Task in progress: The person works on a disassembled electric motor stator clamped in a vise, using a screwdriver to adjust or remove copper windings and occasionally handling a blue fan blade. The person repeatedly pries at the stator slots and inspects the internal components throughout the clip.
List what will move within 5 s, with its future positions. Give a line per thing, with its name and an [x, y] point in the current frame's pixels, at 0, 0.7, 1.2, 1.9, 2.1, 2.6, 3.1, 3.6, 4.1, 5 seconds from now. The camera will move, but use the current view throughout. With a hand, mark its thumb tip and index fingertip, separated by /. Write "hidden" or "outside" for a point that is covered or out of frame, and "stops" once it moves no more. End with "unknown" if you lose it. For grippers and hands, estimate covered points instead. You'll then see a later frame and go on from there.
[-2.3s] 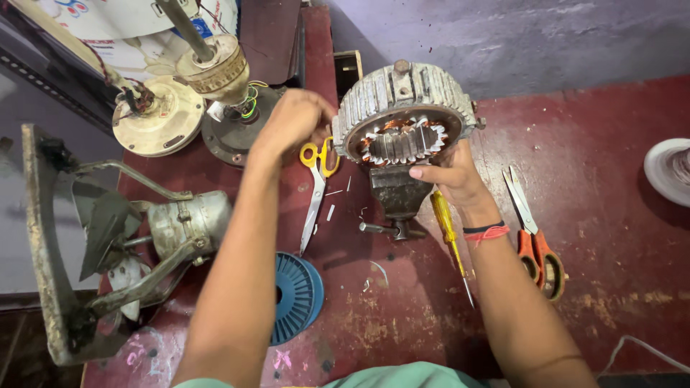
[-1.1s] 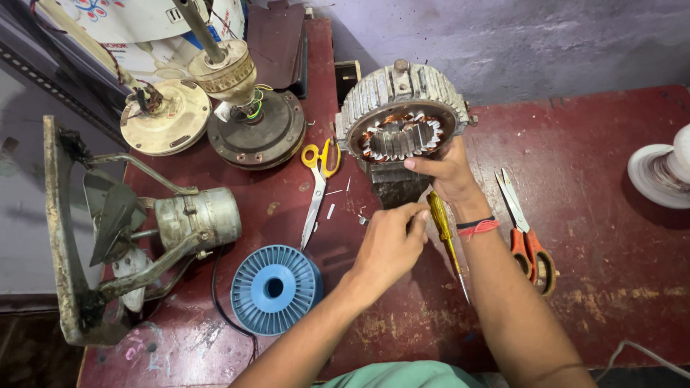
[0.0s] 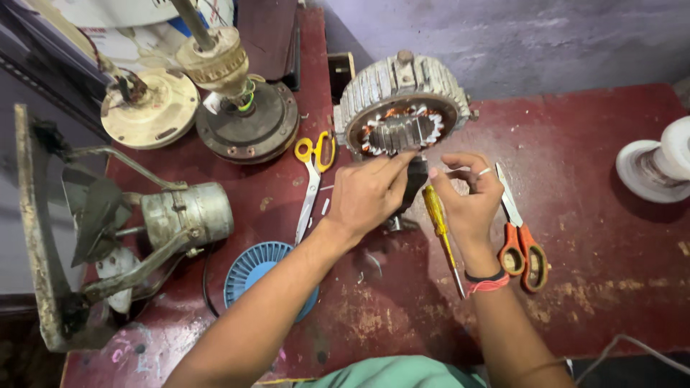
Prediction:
thin white insulation strip: [455, 170] [418, 133] stops
left hand: [406, 169]/[415, 153] [403, 169]/[419, 154] [397, 169]/[415, 150] [400, 165]/[413, 150] [401, 166]/[413, 151] [404, 171]/[414, 157] [403, 180]/[419, 161] [386, 174]/[394, 160] [301, 111]/[322, 109] [343, 63]/[382, 98]
right hand: [433, 168]/[446, 155] [418, 159]/[423, 159] [423, 161]/[424, 160] [432, 239]/[427, 236] [429, 271]/[424, 270] [429, 245]/[436, 235] [413, 214]/[428, 204] [418, 176]/[415, 167] [403, 146]/[405, 141] [407, 136]/[404, 129]

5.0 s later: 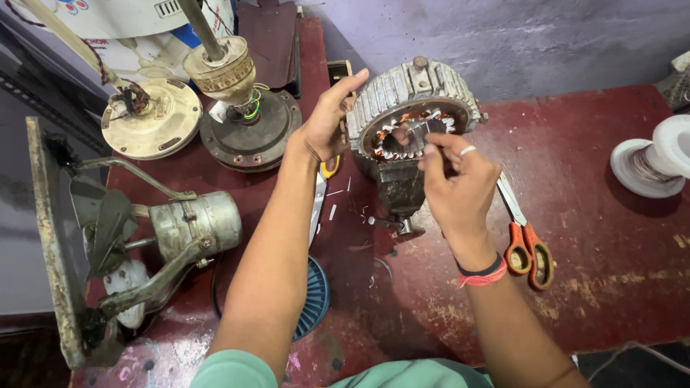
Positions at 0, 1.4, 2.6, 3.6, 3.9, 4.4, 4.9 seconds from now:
yellow screwdriver: [447, 231] [447, 231] [447, 231] [447, 231] [447, 233] [561, 112] [458, 49]
left hand: [362, 71]/[400, 105] [362, 78]/[389, 94] [360, 89]/[382, 101] [320, 122]/[325, 122] [391, 177]/[389, 173] [401, 160]/[403, 142] [407, 155]/[401, 143]
right hand: [429, 142]/[425, 135] [413, 168]/[417, 157] [420, 178]/[420, 180] outside/[555, 380] [450, 249]/[466, 244] [521, 134]/[528, 132] [447, 61]/[448, 56]

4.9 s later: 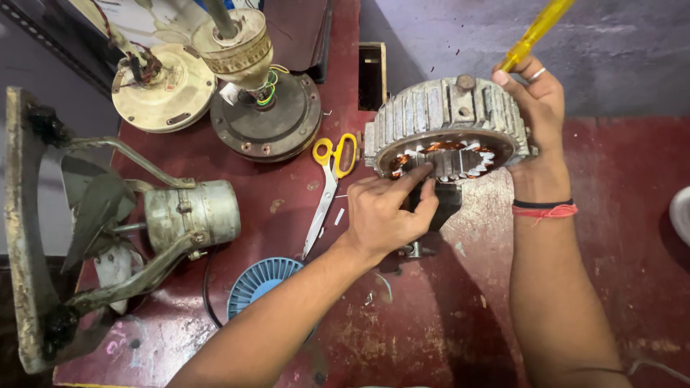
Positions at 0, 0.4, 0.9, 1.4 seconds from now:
yellow screwdriver: [515, 56] [506, 58] [509, 57] [501, 51]
left hand: [430, 184]/[426, 168] [428, 179]/[425, 162] [432, 182]/[427, 166] [437, 185]/[433, 181]
right hand: [499, 73]/[502, 67] [490, 76]/[491, 71] [492, 80]/[492, 70] [483, 75]/[485, 66]

